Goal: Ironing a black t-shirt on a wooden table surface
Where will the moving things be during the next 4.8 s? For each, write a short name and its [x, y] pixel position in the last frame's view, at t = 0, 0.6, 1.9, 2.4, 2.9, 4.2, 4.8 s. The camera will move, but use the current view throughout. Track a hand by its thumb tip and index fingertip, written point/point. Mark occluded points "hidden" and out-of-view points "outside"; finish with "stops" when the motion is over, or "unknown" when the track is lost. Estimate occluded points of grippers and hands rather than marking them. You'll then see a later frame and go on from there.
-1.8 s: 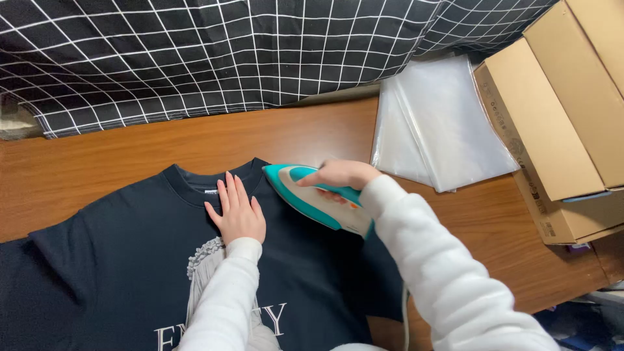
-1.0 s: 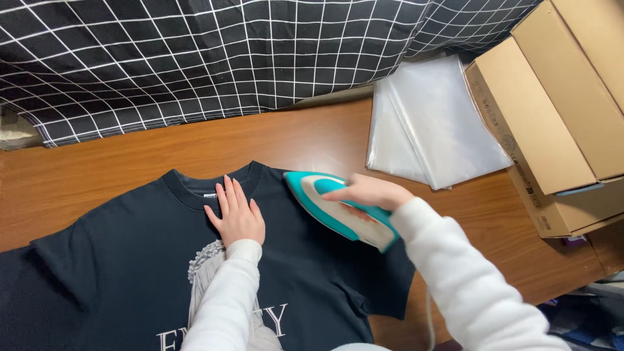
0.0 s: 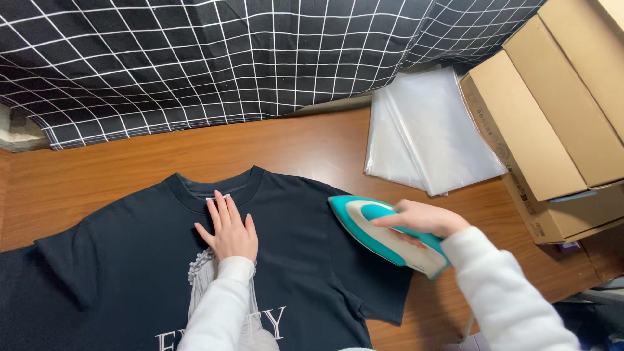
teal and white iron: [389, 234] [310, 208] [333, 220] [412, 256] [276, 214] [273, 213] [418, 268]
left hand: [247, 216]/[229, 197] [245, 226]/[224, 208] stops
right hand: [375, 227]/[398, 235] [287, 200]/[316, 203] [314, 204]/[336, 211] [397, 244]/[422, 254] [250, 200]/[272, 206] [247, 198]/[268, 205] [401, 254]/[423, 267]

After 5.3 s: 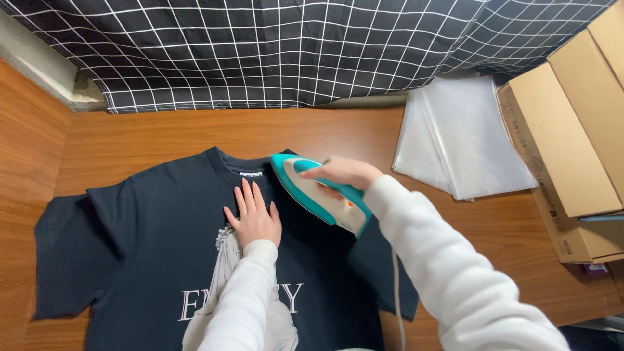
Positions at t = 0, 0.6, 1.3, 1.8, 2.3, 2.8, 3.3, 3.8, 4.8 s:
teal and white iron: [322, 193] [413, 243] [312, 191] [397, 239] [386, 236] [317, 200] [448, 278] [317, 207] [429, 272]
left hand: [272, 205]/[255, 184] [272, 205]/[256, 185] [270, 204]/[254, 185] [270, 205]/[254, 185] [271, 218]/[253, 199] [269, 224]/[249, 206] stops
right hand: [300, 178]/[324, 189] [397, 230]/[419, 242] [290, 175]/[314, 181] [384, 228]/[407, 238] [373, 224]/[396, 235] [295, 181]/[314, 190] [433, 265]/[457, 280] [299, 192]/[322, 201] [415, 263]/[439, 276]

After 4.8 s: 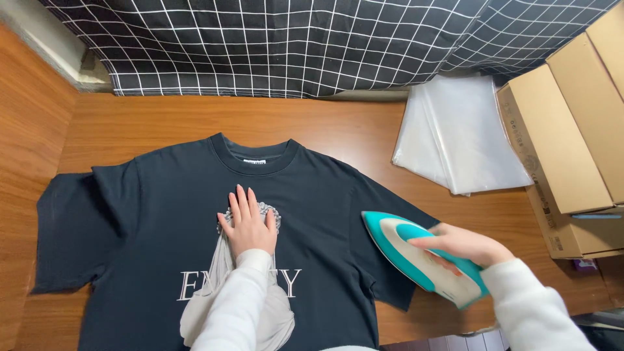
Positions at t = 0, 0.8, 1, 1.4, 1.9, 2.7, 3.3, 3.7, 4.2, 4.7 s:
teal and white iron: [425, 256] [376, 227] [439, 267] [379, 240] [410, 274] [414, 273] [399, 227] [391, 215] [423, 269] [397, 220]
left hand: [270, 211]/[251, 191] [270, 211]/[251, 192] [270, 211]/[251, 191] [272, 212]/[252, 191] [272, 212]/[253, 192] [343, 186]/[341, 164] [344, 177]/[342, 156] stops
right hand: [411, 248]/[434, 260] [362, 215]/[384, 225] [422, 256]/[443, 270] [363, 230]/[386, 242] [396, 264]/[419, 276] [396, 265]/[416, 277] [387, 214]/[401, 229] [381, 200]/[383, 212] [413, 258]/[430, 276] [386, 206]/[396, 218]

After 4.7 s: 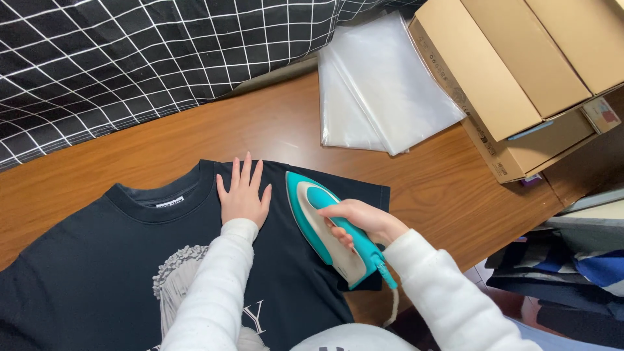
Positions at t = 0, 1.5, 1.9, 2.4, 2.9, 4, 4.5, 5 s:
teal and white iron: [331, 228] [342, 217] [392, 229] [372, 211] [379, 211] [367, 239] [386, 241] [389, 243]
right hand: [316, 217]/[330, 226] [330, 202]/[343, 213] [380, 219]/[392, 230] [360, 200]/[373, 209] [370, 204]/[383, 212] [362, 212]/[365, 228] [387, 212]/[387, 228] [389, 213]/[390, 231]

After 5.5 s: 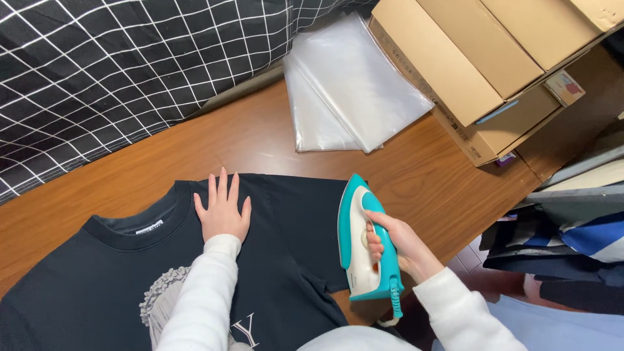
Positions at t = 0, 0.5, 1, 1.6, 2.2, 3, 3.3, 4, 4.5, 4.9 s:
teal and white iron: [367, 239] [367, 238] [337, 241] [337, 248] [327, 244] [313, 233] [304, 223] [303, 215] [345, 223] [308, 213]
right hand: [364, 211]/[365, 227] [363, 210]/[366, 226] [325, 219]/[334, 234] [325, 230]/[336, 243] [312, 234]/[326, 243] [295, 228]/[309, 236] [287, 214]/[300, 222] [286, 202]/[299, 210] [329, 216]/[343, 225] [294, 200]/[306, 208]

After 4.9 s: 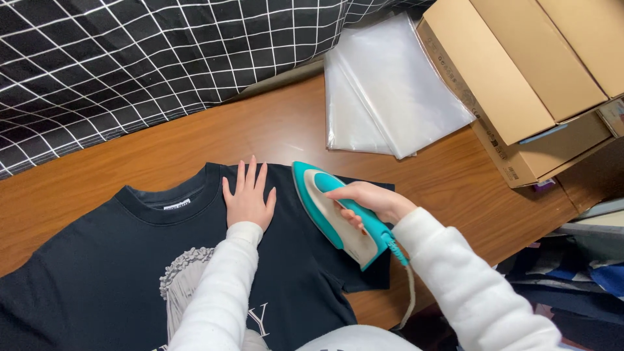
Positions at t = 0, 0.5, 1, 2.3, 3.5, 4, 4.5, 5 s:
teal and white iron: [339, 214] [379, 229] [397, 229] [467, 206] [475, 223] [471, 230] stops
left hand: [274, 187]/[267, 165] [273, 188]/[266, 166] [273, 188]/[266, 166] [275, 191]/[268, 167] [274, 193]/[264, 168] [252, 211]/[232, 187] [188, 276]/[161, 260] [126, 274]/[105, 265]
right hand: [326, 198]/[337, 208] [363, 219]/[378, 232] [385, 206]/[397, 221] [463, 205]/[468, 221] [437, 245]/[434, 253] [438, 292]/[446, 299] [316, 229]/[321, 210] [281, 200]/[289, 176]

